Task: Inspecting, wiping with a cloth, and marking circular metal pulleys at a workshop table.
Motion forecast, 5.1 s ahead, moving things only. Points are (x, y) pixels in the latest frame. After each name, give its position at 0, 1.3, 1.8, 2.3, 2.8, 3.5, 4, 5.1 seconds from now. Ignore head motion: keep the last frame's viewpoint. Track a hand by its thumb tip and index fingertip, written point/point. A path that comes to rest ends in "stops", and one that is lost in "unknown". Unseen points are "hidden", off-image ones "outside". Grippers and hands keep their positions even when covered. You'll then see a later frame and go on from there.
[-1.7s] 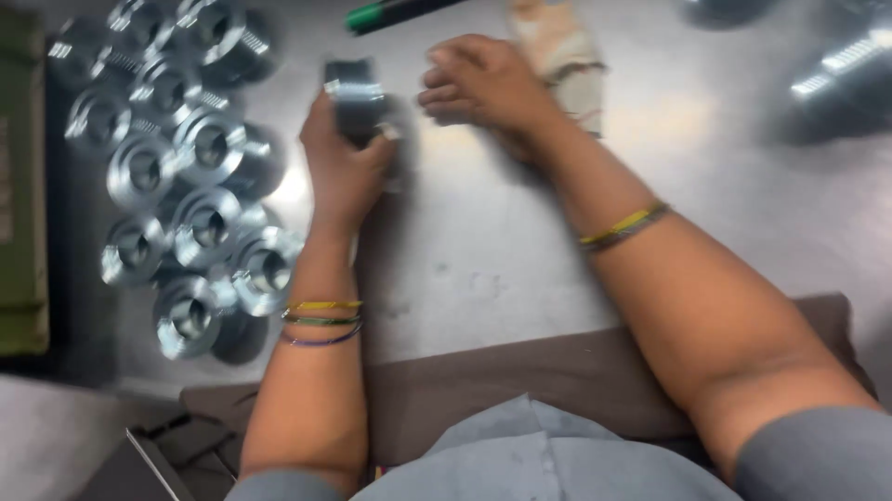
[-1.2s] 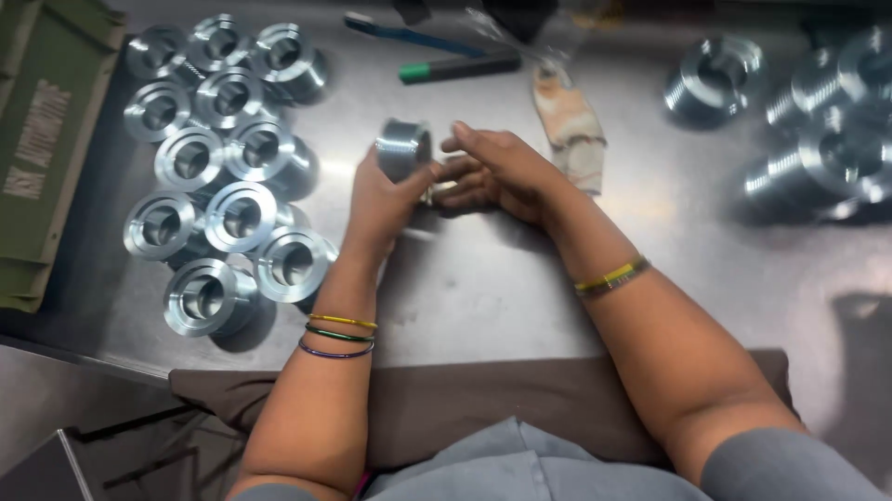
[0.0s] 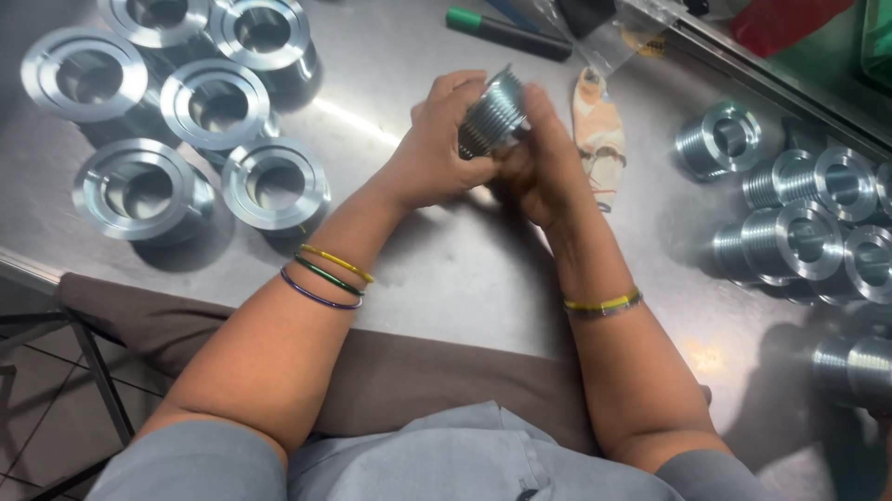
grooved silver metal pulley: (493, 116) (514, 96) (475, 74) (476, 91) (513, 155) (712, 202) (708, 184) (708, 184)
grooved silver metal pulley: (263, 40) (263, 40) (263, 40) (263, 40) (263, 40) (321, 36) (417, 34) (530, 94)
white and orange cloth: (599, 139) (599, 139) (599, 139) (599, 139) (599, 139) (599, 139) (581, 105) (515, 18)
left hand: (487, 167)/(494, 93) (499, 146)/(509, 84) (413, 44)/(451, 57) (421, 49)/(463, 57) (453, 50)/(550, 124) (394, 72)/(345, 43) (422, 8)/(430, 26) (519, 145)/(522, 108)
right hand: (528, 100)/(496, 88) (542, 78)/(504, 68) (523, 86)/(497, 86) (484, 144)/(518, 43) (483, 214)/(493, 149) (694, 179)/(718, 162) (607, 131)/(614, 98) (576, 76)/(549, 74)

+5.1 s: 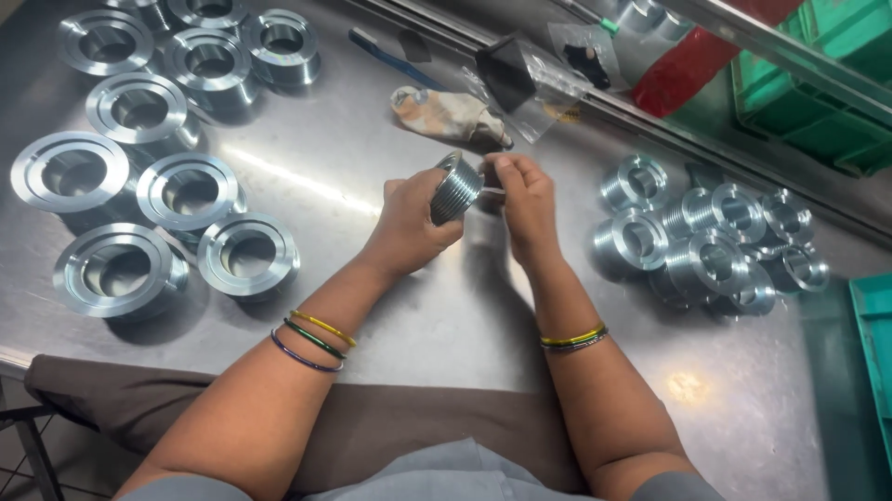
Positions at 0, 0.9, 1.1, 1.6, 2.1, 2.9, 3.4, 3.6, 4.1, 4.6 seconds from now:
grooved silver metal pulley: (456, 188) (411, 165) (407, 178) (409, 176) (405, 179) (428, 207) (434, 220) (428, 233) (442, 232) (429, 210)
blue toothbrush: (396, 61) (549, 60) (526, 170) (488, 175) (501, 187) (498, 252) (532, 192) (535, 201) (507, 271) (508, 244)
left hand: (458, 222)/(457, 191) (457, 190)/(425, 161) (403, 136)/(441, 154) (386, 138)/(447, 173) (384, 140)/(447, 173) (402, 125)/(465, 193) (424, 132)/(467, 190) (424, 137)/(460, 214) (433, 152)/(455, 208) (429, 154)/(464, 204)
right hand: (502, 162)/(480, 160) (544, 66)/(532, 35) (526, 159)/(510, 160) (449, 135)/(462, 153) (487, 165)/(487, 183) (463, 229)/(479, 239) (486, 160)/(511, 178) (532, 160)/(537, 196) (480, 243)/(497, 255) (478, 199)/(500, 220)

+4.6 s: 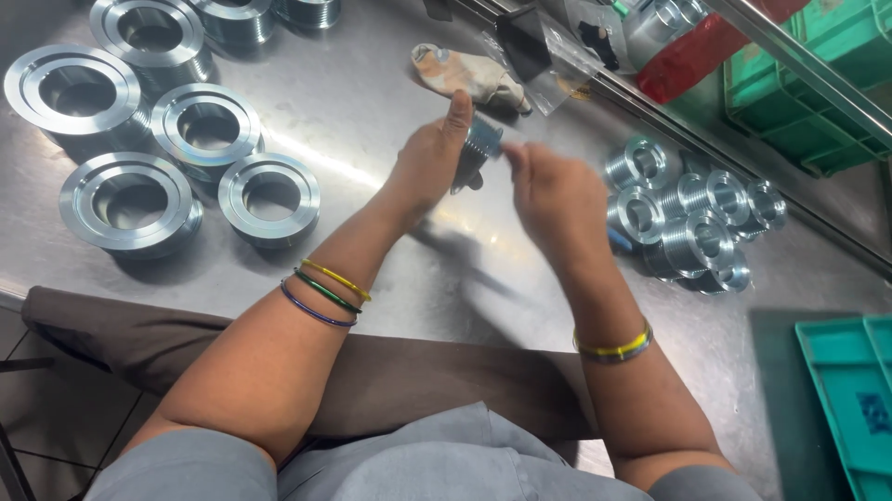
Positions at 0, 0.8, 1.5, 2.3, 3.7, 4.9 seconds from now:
grooved silver metal pulley: (475, 150) (470, 102) (465, 99) hidden (439, 116) (474, 149)
white and orange cloth: (471, 78) (432, 61) (482, 56) (506, 108) (523, 172) (504, 146)
blue toothbrush: (555, 192) (455, 102) stops
left hand: (461, 96)/(485, 157) (475, 152)/(471, 90) (467, 142)/(461, 84) (497, 167)/(491, 145) (387, 84)/(428, 98) (435, 111)/(457, 125)
right hand: (503, 152)/(520, 177) (476, 123)/(482, 77) (507, 58)/(513, 62) (447, 157)/(486, 105) (532, 169)/(523, 128) (500, 156)/(506, 137)

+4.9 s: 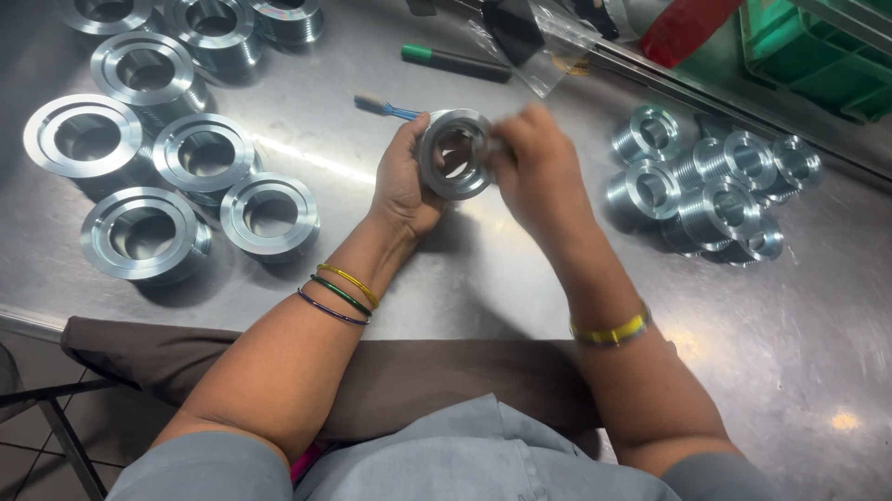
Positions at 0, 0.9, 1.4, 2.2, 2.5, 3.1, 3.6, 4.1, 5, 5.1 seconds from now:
grooved silver metal pulley: (456, 154) (425, 130) (451, 138) (475, 163) (565, 245) (755, 300) stops
grooved silver metal pulley: (205, 159) (205, 159) (205, 159) (205, 159) (205, 159) (330, 137) (395, 118) (485, 139) stops
white and orange cloth: (489, 146) (512, 166) (503, 151) (484, 116) (484, 116) (484, 116) (470, 121) (465, 97) stops
left hand: (422, 119)/(445, 130) (395, 113)/(430, 99) (411, 104)/(434, 104) (444, 120)/(489, 119) (430, 129)/(416, 110) (411, 145)/(389, 109) (428, 139)/(410, 142) (471, 184)/(472, 138) (476, 184)/(478, 134) (471, 188)/(475, 130)
right hand: (489, 155)/(492, 136) (504, 151)/(514, 146) (463, 148)/(463, 125) (466, 219)/(472, 182) (564, 282)/(572, 260) (616, 220)/(623, 203) (454, 178)/(456, 153) (517, 123)/(446, 156) (510, 138)/(490, 115) (523, 130)/(465, 139)

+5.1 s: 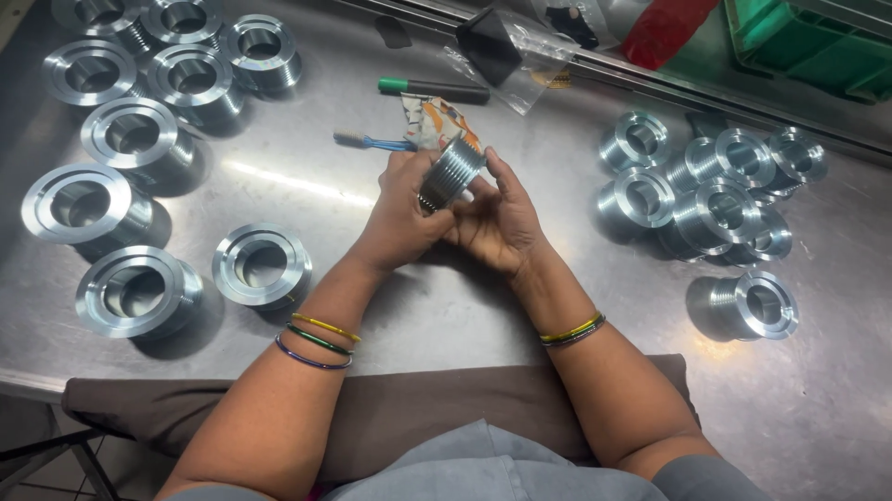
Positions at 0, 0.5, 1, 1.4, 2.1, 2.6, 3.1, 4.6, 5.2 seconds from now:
grooved silver metal pulley: (452, 173) (439, 169) (427, 178) (424, 178) (420, 190) (511, 188) (676, 127) (667, 112) (667, 112)
grooved silver metal pulley: (262, 266) (262, 266) (262, 266) (262, 266) (262, 266) (262, 266) (318, 273) (390, 146) (435, 171)
left hand: (447, 211)/(445, 154) (445, 199)/(447, 156) (385, 135)/(420, 146) (396, 140)/(422, 146) (350, 123)/(450, 133) (420, 125)/(494, 156) (396, 205)/(334, 192) (419, 169)/(406, 162) (446, 205)/(447, 170)
right hand: (491, 151)/(439, 162) (474, 154)/(457, 142) (475, 154)/(450, 169) (450, 208)/(448, 156) (422, 248)/(411, 212) (521, 231)/(511, 213) (636, 150)/(661, 145) (444, 157)/(439, 142) (472, 150)/(435, 163)

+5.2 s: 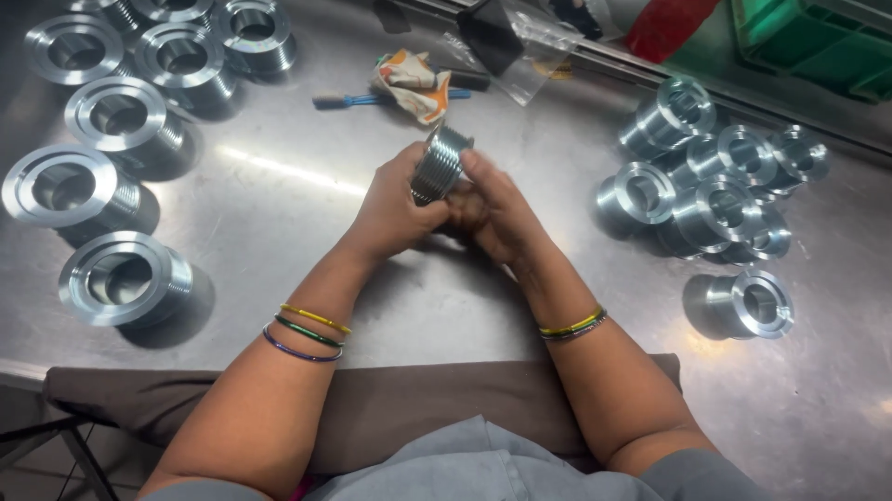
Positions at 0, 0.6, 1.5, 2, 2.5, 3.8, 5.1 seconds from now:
grooved silver metal pulley: (439, 166) (452, 163) (450, 161) (446, 165) (431, 157) (434, 180) (442, 190)
white and orange cloth: (415, 85) (415, 85) (415, 85) (415, 85) (415, 85) (415, 85) (436, 60)
left hand: (449, 200)/(452, 165) (454, 204)/(455, 163) (453, 204)/(453, 150) (447, 191)/(448, 157) (381, 124)/(417, 141) (359, 118)/(447, 138) (378, 127)/(457, 157)
right hand: (479, 145)/(440, 157) (465, 176)/(467, 126) (477, 161)/(466, 126) (498, 139)/(460, 156) (478, 158)/(457, 157) (463, 201)/(453, 184) (458, 58)/(463, 48)

